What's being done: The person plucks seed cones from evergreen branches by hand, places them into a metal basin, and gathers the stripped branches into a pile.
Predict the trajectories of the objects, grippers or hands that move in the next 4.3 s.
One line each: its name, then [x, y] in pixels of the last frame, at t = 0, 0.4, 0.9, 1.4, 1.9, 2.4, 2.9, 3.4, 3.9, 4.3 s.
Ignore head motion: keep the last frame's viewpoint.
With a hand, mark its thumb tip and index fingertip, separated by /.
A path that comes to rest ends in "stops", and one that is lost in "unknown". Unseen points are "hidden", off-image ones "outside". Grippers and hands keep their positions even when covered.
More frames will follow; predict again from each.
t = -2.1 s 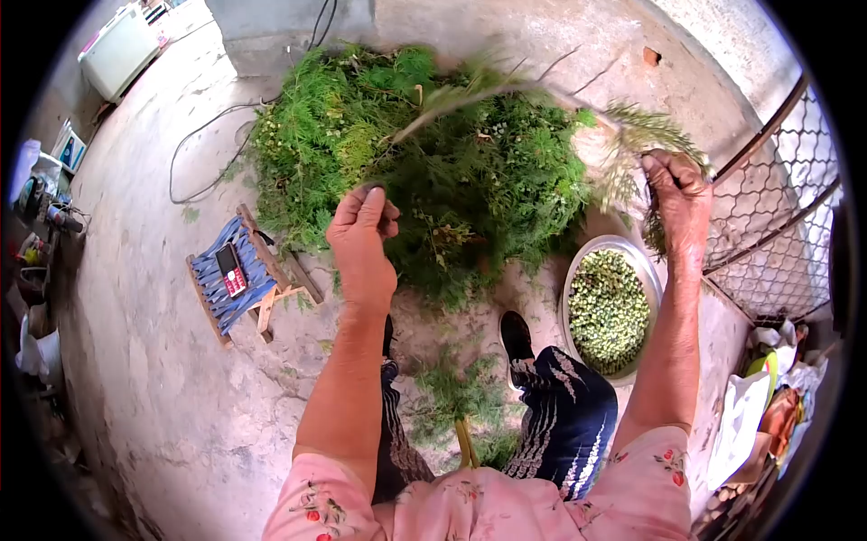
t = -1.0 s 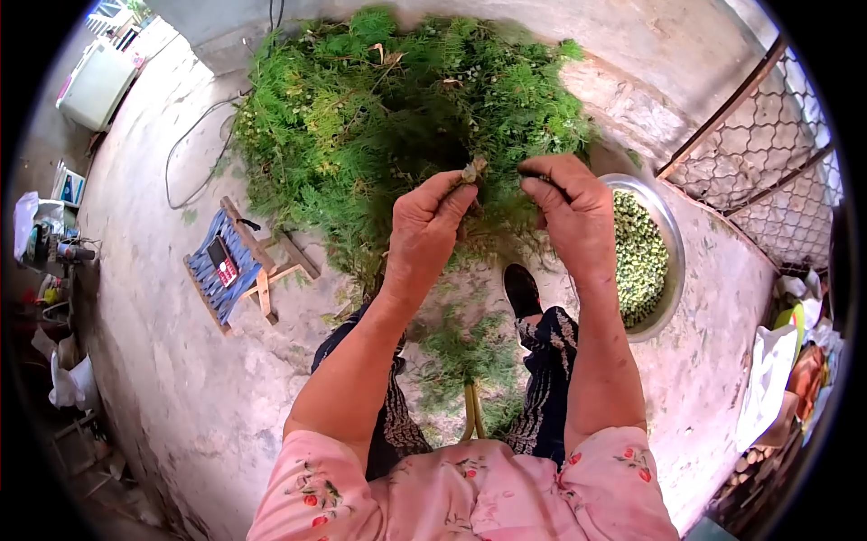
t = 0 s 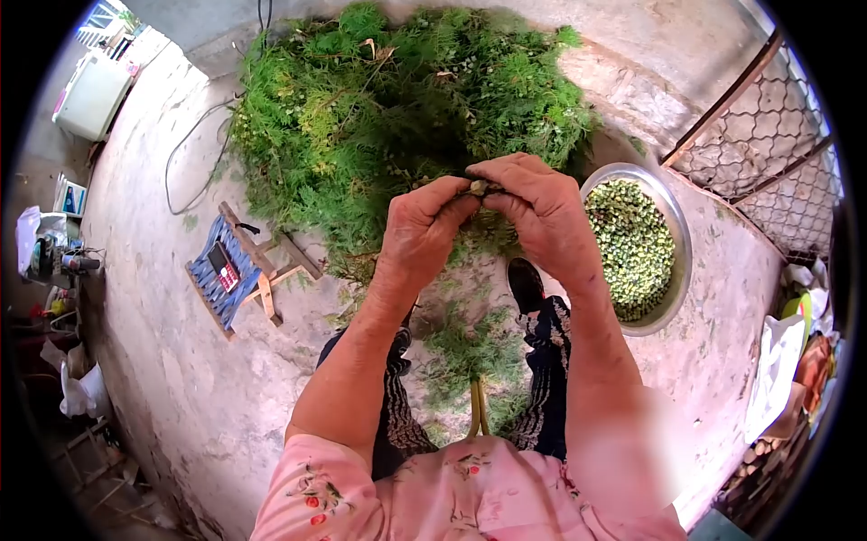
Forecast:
evergreen branch with seed cones: [478, 219] [473, 230] [464, 218] [465, 223] [474, 224] [493, 224] [488, 181] [481, 172] [467, 169] [449, 207]
left hand: [475, 201]/[473, 189] [464, 198]/[466, 191] [455, 185]/[454, 177] [453, 175]/[452, 172] [457, 172]/[456, 170] [498, 214]/[494, 195] [448, 162]/[452, 162] [423, 149]/[422, 152] [407, 156]/[414, 144] [403, 138]/[415, 133]
right hand: [491, 197]/[482, 171] [491, 171]/[484, 165] [583, 125]/[570, 125] [516, 222]/[516, 204] [523, 237]/[519, 217] [513, 190]/[512, 178] [663, 186]/[662, 180] [583, 196]/[574, 195] [445, 247]/[438, 241] [467, 217]/[465, 215]

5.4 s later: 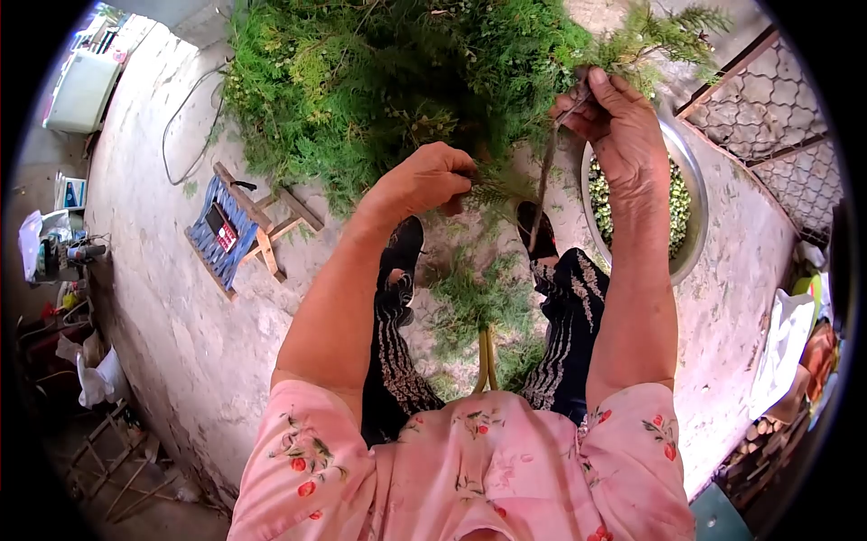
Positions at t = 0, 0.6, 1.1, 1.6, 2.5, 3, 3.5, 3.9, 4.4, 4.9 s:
evergreen branch with seed cones: [555, 135] [582, 182] [560, 173] [544, 176] [471, 112] [428, 95] [457, 109] [459, 119] [447, 122] [460, 123]
left hand: [472, 189]/[482, 181] [408, 111]/[416, 111] [408, 129]/[405, 138] [440, 164]/[444, 152] [409, 104]/[411, 113] [417, 99]/[419, 108] [452, 107]/[453, 113] [460, 110]/[462, 112] [440, 102]/[441, 101] [462, 114]/[462, 111]
right hand: [594, 69]/[581, 75] [655, 77]/[644, 85] [687, 80]/[669, 78] [682, 96]/[667, 95] [636, 106]/[629, 107] [478, 126]/[454, 136] [480, 121]/[450, 128] [472, 129]/[456, 126] [471, 129]/[464, 115] [496, 111]/[492, 99]

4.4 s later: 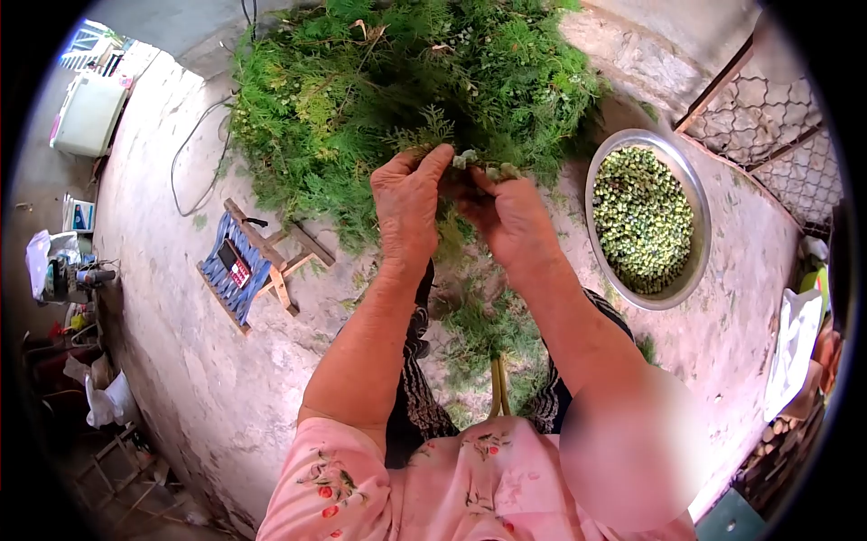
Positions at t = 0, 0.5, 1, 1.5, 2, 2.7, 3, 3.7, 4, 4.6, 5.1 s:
evergreen branch with seed cones: [454, 169] [467, 171] [467, 161] [462, 158] [460, 161] [459, 171] [463, 171] [457, 167] [457, 165] [434, 154] [426, 152]
handful of green seed cones: hidden hidden hidden hidden hidden hidden hidden hidden hidden [516, 147] [483, 164]
left hand: [446, 152]/[447, 149] [468, 164]/[468, 159] [473, 161]/[468, 154] [462, 158]/[460, 152] [440, 150]/[440, 155] [438, 154]/[444, 160] [449, 157]/[450, 163] [445, 152]/[446, 152] [446, 152]/[447, 153] [430, 146]/[431, 146] [451, 157]/[437, 144]
right hand: [476, 175]/[470, 160] [500, 156]/[496, 144] [493, 142]/[488, 149] [498, 146]/[489, 150] [488, 149]/[480, 132] [478, 150]/[470, 139] [484, 143]/[474, 138] [470, 156]/[463, 144] [481, 152]/[468, 147] [527, 130]/[515, 120] [488, 148]/[474, 137]

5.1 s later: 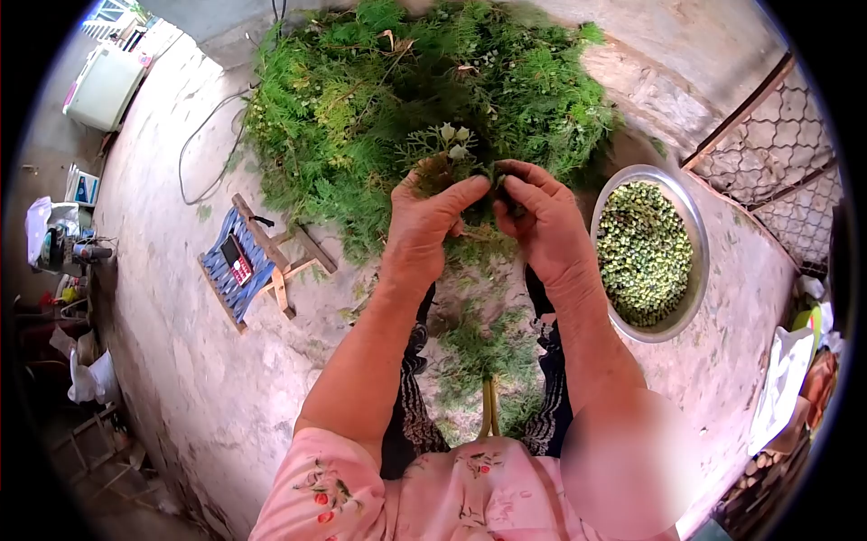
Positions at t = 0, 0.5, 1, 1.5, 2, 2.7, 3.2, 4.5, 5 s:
evergreen branch with seed cones: [454, 176] [449, 177] [453, 183] [474, 196] [479, 191] [476, 202] [483, 208] [551, 232] [566, 284]
handful of green seed cones: [507, 193] [494, 201] [507, 206] hidden hidden [524, 186] [529, 196] hidden hidden
left hand: [478, 183]/[465, 169] [471, 174]/[453, 179] [476, 185]/[460, 199] [495, 208]/[492, 201] [492, 191]/[490, 187] [495, 200]/[495, 202] [497, 217]/[504, 212] [555, 196]/[538, 207] [556, 248]/[549, 263]
right hand: [514, 179]/[501, 166] [498, 189]/[486, 175] [524, 188]/[513, 188] [514, 176]/[506, 165] [509, 174]/[498, 174] [503, 185]/[499, 177] [500, 201]/[503, 189] [717, 256]/[710, 248] [515, 291]/[497, 304]

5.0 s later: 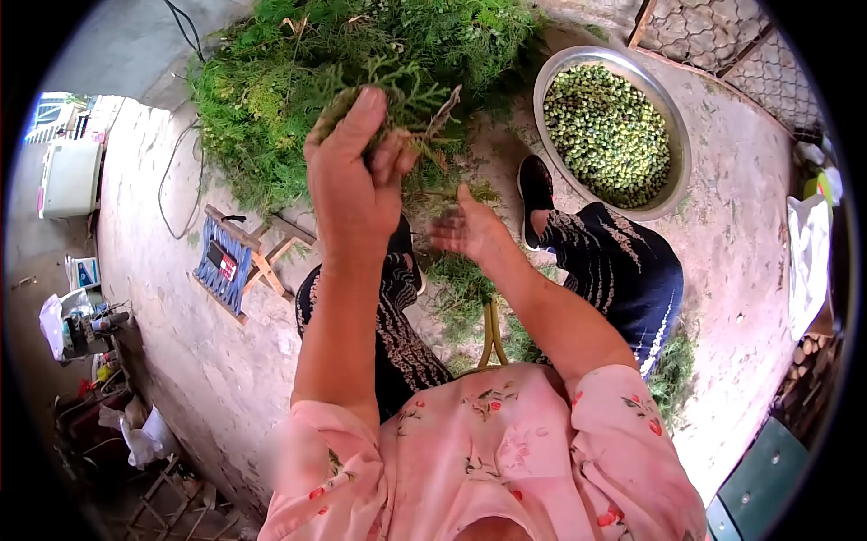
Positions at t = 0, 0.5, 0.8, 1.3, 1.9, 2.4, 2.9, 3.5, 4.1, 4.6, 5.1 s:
evergreen branch with seed cones: [400, 122] [468, 145] [472, 136] [447, 246] [435, 267] [443, 287] [437, 285] [448, 285] [454, 300] stops
left hand: [363, 92]/[370, 109] [459, 354]/[450, 311] [401, 263]/[395, 241] [401, 274]/[396, 237] [424, 259]/[424, 247] [421, 266]/[425, 271] [428, 271]/[432, 261] [461, 288]/[461, 275] [470, 296]/[468, 277] [459, 279]/[458, 267] [459, 282]/[456, 266]
right hand: [456, 191]/[445, 210] [457, 143]/[453, 142] [461, 186]/[454, 174] [470, 288]/[468, 284] [478, 306]/[472, 308] [480, 294]/[466, 275] [462, 296]/[458, 292] [479, 288]/[472, 278] [488, 277]/[478, 275] [510, 267]/[499, 271] [475, 290]/[471, 281]

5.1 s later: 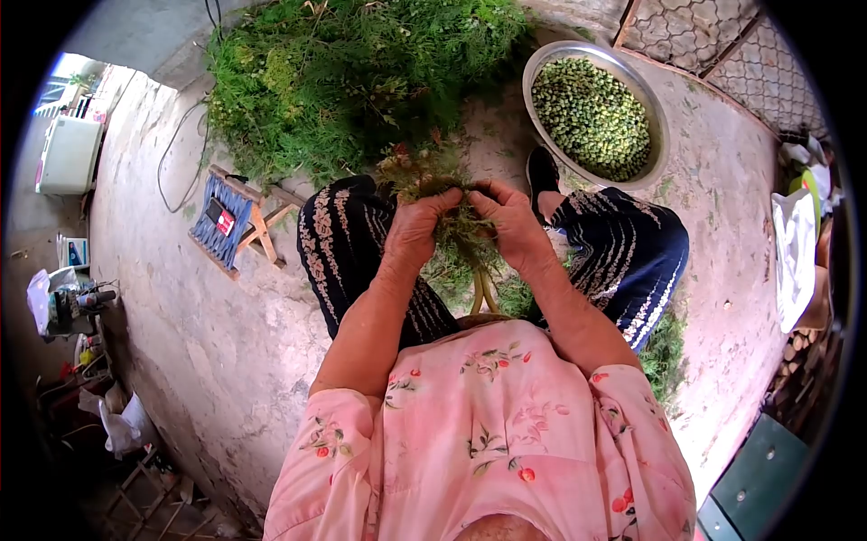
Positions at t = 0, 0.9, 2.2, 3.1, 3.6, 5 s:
evergreen branch with seed cones: [450, 210] [463, 218] [455, 213] [454, 219] [458, 222] [465, 237]
left hand: [456, 190]/[454, 180] [466, 194]/[449, 179] [454, 187]/[451, 175] [453, 188]/[450, 185] [463, 192]/[463, 189] [465, 207]/[455, 206]
right hand: [472, 197]/[467, 194] [638, 131]/[628, 125] [478, 177]/[478, 164] [463, 191]/[465, 183] [485, 182]/[476, 181] [496, 186]/[479, 179]

